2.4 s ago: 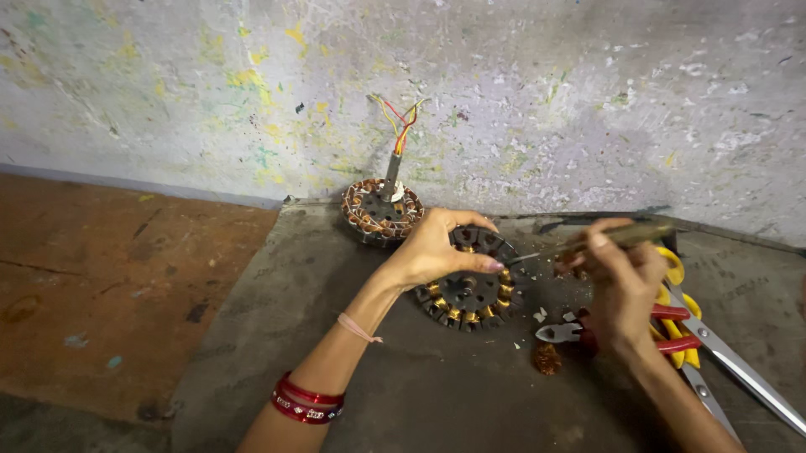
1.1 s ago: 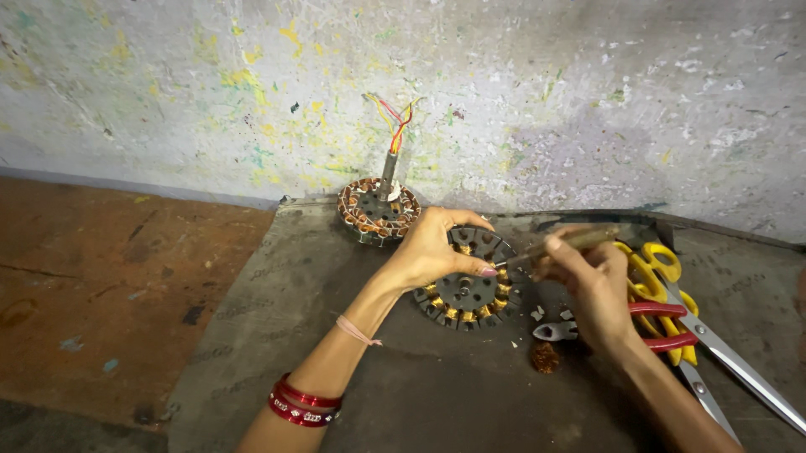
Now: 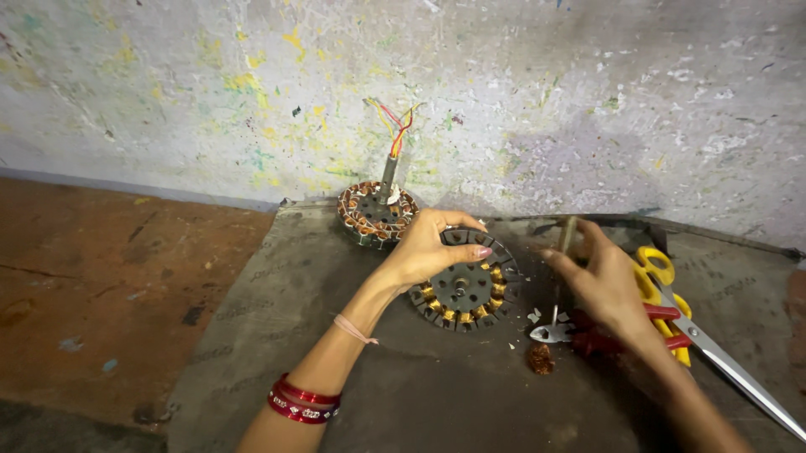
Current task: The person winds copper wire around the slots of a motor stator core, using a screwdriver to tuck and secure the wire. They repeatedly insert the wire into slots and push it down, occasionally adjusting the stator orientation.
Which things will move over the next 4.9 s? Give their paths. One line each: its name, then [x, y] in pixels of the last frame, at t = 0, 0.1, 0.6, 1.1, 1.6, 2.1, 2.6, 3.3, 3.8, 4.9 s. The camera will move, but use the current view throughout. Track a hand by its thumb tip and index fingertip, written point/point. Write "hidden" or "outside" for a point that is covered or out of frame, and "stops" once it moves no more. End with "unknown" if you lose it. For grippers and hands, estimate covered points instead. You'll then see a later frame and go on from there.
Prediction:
yellowish-handled screwdriver: [564, 249] [564, 248] [607, 234] [582, 224] [579, 220] [592, 211] [553, 188] [551, 229] hidden [535, 208]
left hand: [487, 254]/[487, 239] [487, 255]/[486, 240] [488, 256]/[487, 240] [485, 274]/[488, 244] [484, 267]/[488, 243] [483, 263]/[487, 240] [479, 266]/[483, 242] [481, 271]/[484, 242] [483, 275]/[487, 240] [480, 267]/[488, 238]
right hand: [548, 254]/[571, 219] [552, 255]/[572, 223] [646, 216]/[646, 201] [630, 220]/[621, 221] [609, 230]/[598, 232] [626, 231]/[612, 225] [588, 217]/[575, 210] [581, 227]/[571, 227] [519, 256]/[500, 237] [542, 209]/[522, 200]

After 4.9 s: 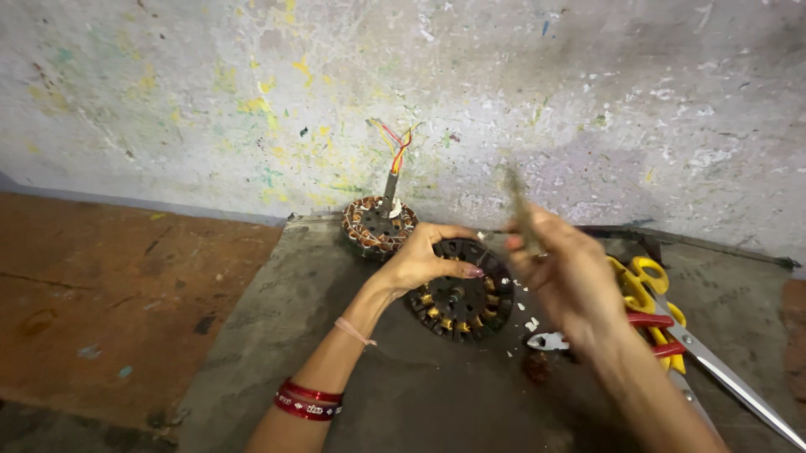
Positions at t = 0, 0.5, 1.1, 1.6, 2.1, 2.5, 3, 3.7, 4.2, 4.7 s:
partly wound black stator core: [458, 289] [456, 290] [462, 291] [460, 291] [475, 289] stops
yellowish-handled screwdriver: [524, 216] hidden hidden hidden hidden hidden [640, 336] [615, 338] [623, 256] [582, 288]
left hand: [474, 274]/[482, 246] [473, 270]/[481, 250] [487, 264]/[487, 247] [484, 265]/[478, 251] [481, 251]/[478, 248] [482, 254]/[477, 246] [482, 254]/[485, 241] [480, 253]/[482, 243] [485, 272]/[487, 247] [475, 283]/[481, 250]
right hand: [531, 217]/[512, 209] [516, 232]/[498, 224] [499, 273]/[487, 271] [503, 275]/[508, 257] [514, 252]/[508, 240] [512, 265]/[504, 254] [575, 293]/[580, 281] [611, 339]/[598, 326] [619, 266]/[622, 233] [542, 276]/[531, 262]

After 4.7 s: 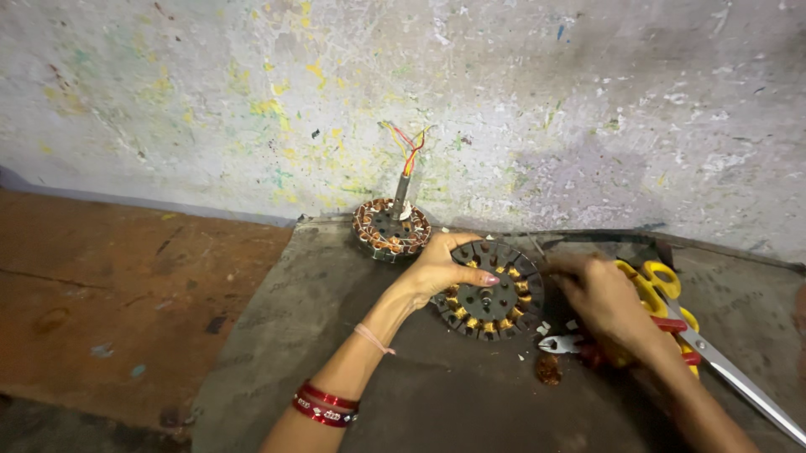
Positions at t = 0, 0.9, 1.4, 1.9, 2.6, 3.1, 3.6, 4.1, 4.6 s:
yellowish-handled screwdriver: [600, 291] [525, 347] stops
left hand: [491, 284]/[497, 251] [492, 285]/[500, 252] [497, 282]/[503, 252] [498, 273]/[503, 249] stops
right hand: [558, 279]/[548, 264] [515, 276]/[516, 265] [509, 250]/[509, 236] [508, 239]/[515, 236] [532, 248]/[536, 258] [545, 221]/[548, 236] [512, 194]/[508, 203] [530, 192]/[529, 206] [550, 267]/[545, 268]

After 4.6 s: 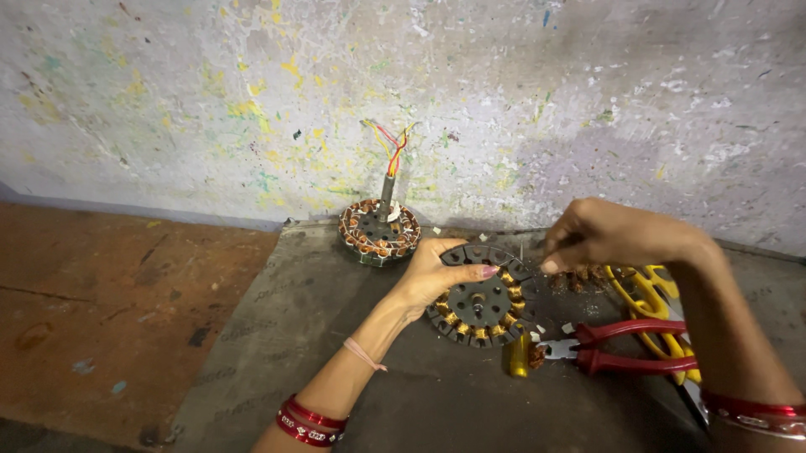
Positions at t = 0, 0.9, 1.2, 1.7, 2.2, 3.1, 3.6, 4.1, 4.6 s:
left hand: [490, 277]/[491, 263] [492, 275]/[493, 261] [488, 277]/[491, 256] [486, 270]/[493, 245] stops
right hand: [542, 270]/[538, 270] [536, 253]/[534, 252] [520, 273]/[519, 278] [507, 223]/[502, 228] [527, 263]/[534, 263] [526, 257]/[493, 229] [527, 245]/[523, 235] [510, 260]/[475, 231] [535, 260]/[533, 260]

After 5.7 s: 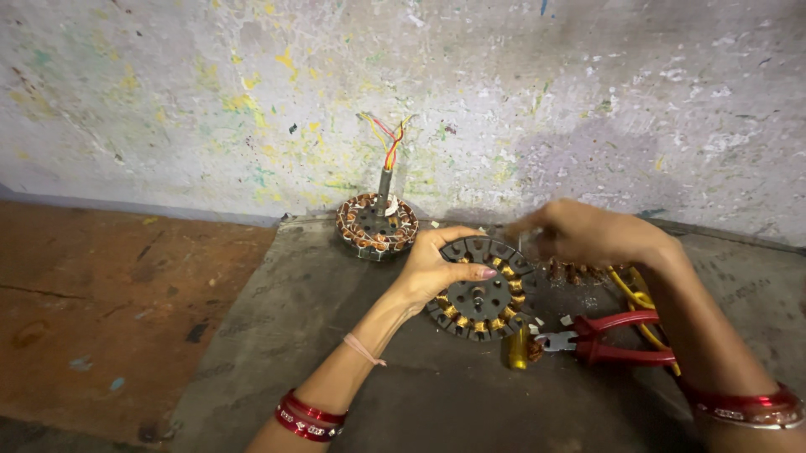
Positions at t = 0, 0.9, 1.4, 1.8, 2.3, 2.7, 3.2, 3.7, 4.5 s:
right hand: [529, 252]/[501, 236] [512, 235]/[500, 230] [520, 263]/[529, 264] [515, 205]/[514, 206] [510, 196]/[520, 195] [550, 249]/[568, 254] [532, 230]/[496, 193] [549, 265]/[557, 266] [522, 225]/[523, 223]

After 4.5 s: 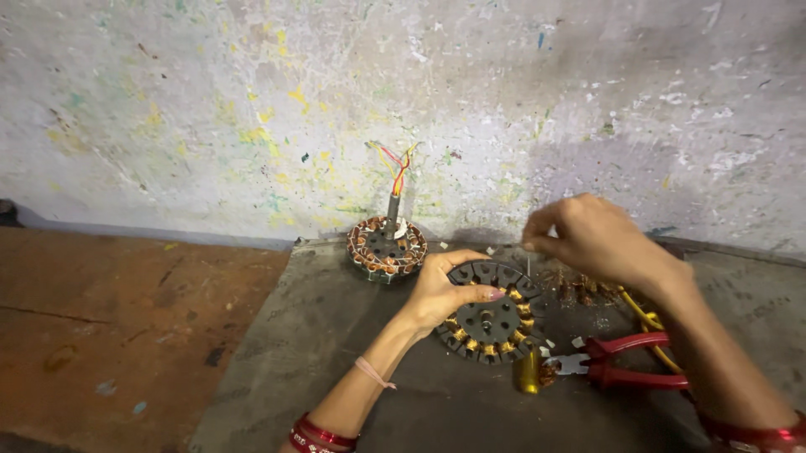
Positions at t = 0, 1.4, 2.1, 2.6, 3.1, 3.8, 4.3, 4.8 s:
right hand: [526, 247]/[528, 244] [561, 278]/[562, 280] [543, 269]/[527, 243] [541, 278]/[508, 264] [543, 276]/[531, 267] [530, 250]/[500, 225] [539, 269]/[532, 271] [502, 243]/[509, 235]

